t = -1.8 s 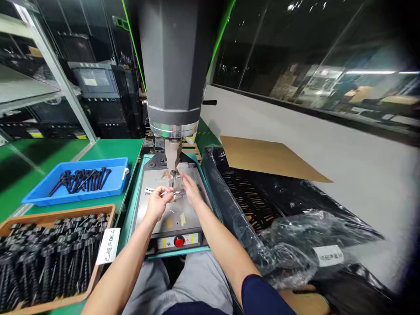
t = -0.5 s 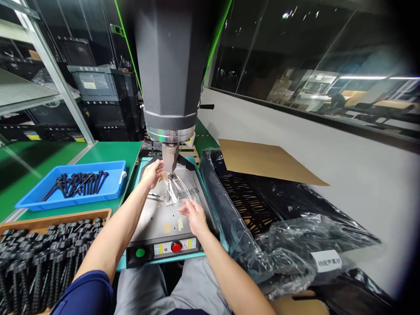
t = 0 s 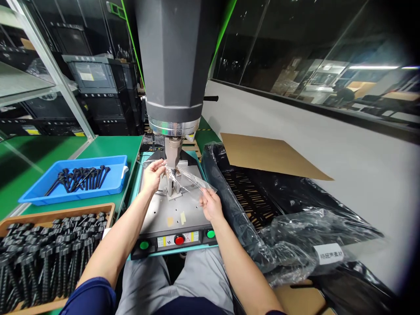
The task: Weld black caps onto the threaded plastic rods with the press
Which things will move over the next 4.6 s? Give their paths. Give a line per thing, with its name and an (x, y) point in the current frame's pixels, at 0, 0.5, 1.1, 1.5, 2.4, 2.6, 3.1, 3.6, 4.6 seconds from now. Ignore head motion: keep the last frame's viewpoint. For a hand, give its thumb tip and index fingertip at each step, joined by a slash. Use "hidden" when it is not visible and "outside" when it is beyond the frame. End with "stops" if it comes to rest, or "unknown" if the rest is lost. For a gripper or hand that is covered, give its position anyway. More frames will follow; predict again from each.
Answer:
clear plastic film sheet: (188, 180) (189, 179) (188, 181) (188, 181) (188, 181) (188, 181) (188, 181) (188, 181) (199, 179)
left hand: (166, 167)/(163, 161) (167, 166)/(164, 162) (161, 170)/(156, 165) (141, 185)/(137, 183) (145, 242)/(136, 227) (144, 242)/(135, 228) (150, 239)/(144, 225) (159, 179)/(166, 180) (175, 171)/(174, 175)
right hand: (203, 189)/(202, 191) (203, 186)/(202, 190) (206, 189)/(200, 194) (219, 213)/(220, 211) (213, 234)/(220, 219) (212, 234)/(220, 219) (206, 226)/(204, 219) (187, 184)/(183, 187) (196, 172)/(193, 176)

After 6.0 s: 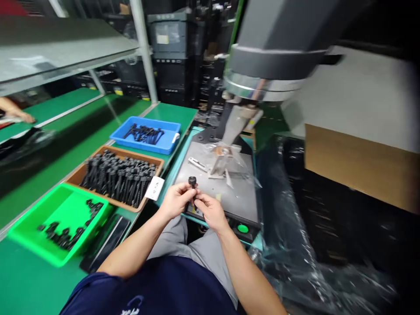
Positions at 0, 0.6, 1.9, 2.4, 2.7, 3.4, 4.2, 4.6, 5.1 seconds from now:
black threaded rod with cap: (193, 189) (91, 179) hidden hidden hidden hidden hidden hidden hidden
black threaded rod: hidden hidden hidden hidden hidden hidden (244, 214) (231, 213) (229, 214)
small black cap: hidden hidden hidden hidden hidden (200, 206) (218, 198) (215, 195) (213, 197)
left hand: (196, 191)/(198, 190) (94, 178)/(96, 175) (84, 222)/(79, 219) unknown

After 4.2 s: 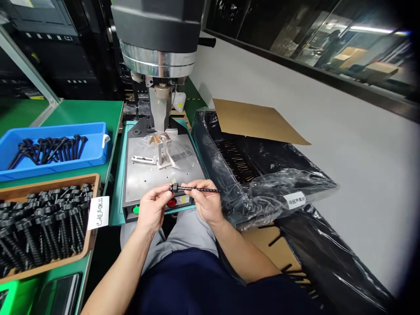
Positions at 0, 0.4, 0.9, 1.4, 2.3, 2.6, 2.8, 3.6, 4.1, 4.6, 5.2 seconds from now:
clear plastic film sheet: (167, 147) (167, 147) (167, 147) (167, 147) (167, 147) (167, 147) (165, 147) (154, 145) (147, 145) (150, 148) (156, 147)
black threaded rod: (196, 189) (187, 194) (185, 195) (185, 195) (177, 199) (174, 191) (166, 180) (172, 143) (162, 145) stops
small black cap: (172, 187) (169, 185) (168, 188) (166, 188) (171, 185) (169, 177) (161, 167) (169, 140) (161, 137) stops
left hand: (172, 193)/(168, 187) (169, 191)/(164, 187) (166, 192)/(165, 189) (164, 191)/(162, 190) (172, 190)/(172, 186) (157, 159)/(156, 159) (152, 146)/(150, 144) (146, 137)/(145, 132) (142, 135)/(141, 129) (149, 144)/(146, 137) (152, 146)/(147, 139)
right hand: (192, 191)/(199, 188) (185, 197)/(191, 195) (183, 199)/(190, 197) (182, 200)/(190, 198) (174, 186)/(166, 184) (168, 176)/(168, 175) (158, 168)/(161, 165) (167, 143)/(167, 136) (162, 136)/(158, 133) (166, 142)/(167, 136) (172, 133)/(170, 136)

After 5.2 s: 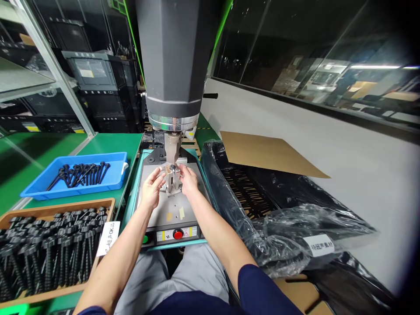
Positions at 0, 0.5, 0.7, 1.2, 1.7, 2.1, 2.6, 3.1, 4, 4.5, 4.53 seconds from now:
clear plastic film sheet: (167, 175) (167, 176) (167, 176) (170, 175) (176, 177) stops
left hand: (163, 176)/(160, 169) (166, 176)/(163, 169) (167, 177)/(164, 169) (167, 180)/(164, 173) (155, 206)/(155, 204) (145, 238)/(132, 224) (143, 240)/(133, 225) (143, 240)/(133, 225) (173, 182)/(161, 165) (171, 180)/(163, 164) (170, 180)/(163, 164)
right hand: (182, 164)/(180, 166) (183, 164)/(180, 166) (183, 164)/(181, 167) (185, 166)/(180, 170) (197, 192)/(194, 193) (209, 226)/(213, 213) (210, 228)/(214, 214) (211, 227)/(214, 214) (180, 187)/(178, 184) (172, 171)/(172, 164) (172, 170)/(172, 165)

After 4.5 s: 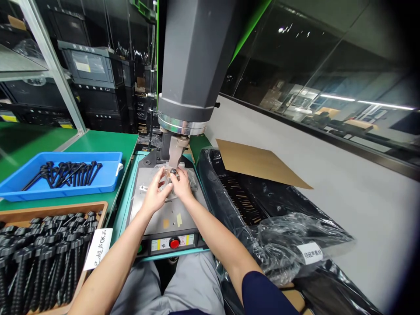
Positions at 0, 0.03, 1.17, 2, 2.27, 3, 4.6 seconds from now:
clear plastic film sheet: (176, 182) (176, 182) (173, 181) (173, 181) (173, 181) (173, 181) (166, 175)
black threaded rod: (175, 175) (176, 175) (178, 220) outside outside hidden hidden
small black cap: (173, 171) (174, 171) (181, 213) hidden hidden hidden hidden
left hand: (172, 184)/(165, 167) (172, 184)/(165, 167) (177, 227)/(180, 223) unknown
right hand: (172, 175)/(173, 168) (172, 174)/(172, 168) (175, 217)/(181, 211) (169, 239)/(166, 230) (170, 240)/(168, 232) (181, 199)/(193, 186) (166, 193)/(160, 186)

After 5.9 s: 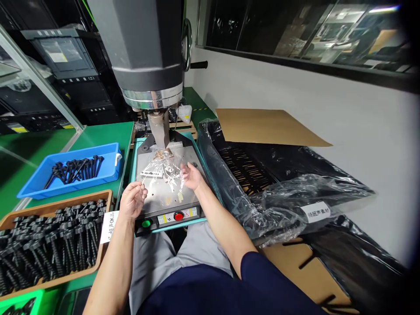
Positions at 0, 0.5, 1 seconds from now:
clear plastic film sheet: (164, 172) (171, 161) (173, 162)
left hand: (142, 186)/(141, 184) (151, 178)/(150, 173) (157, 181)/(156, 178)
right hand: (186, 161)/(183, 163) (187, 141)/(187, 140) (190, 145)/(190, 148)

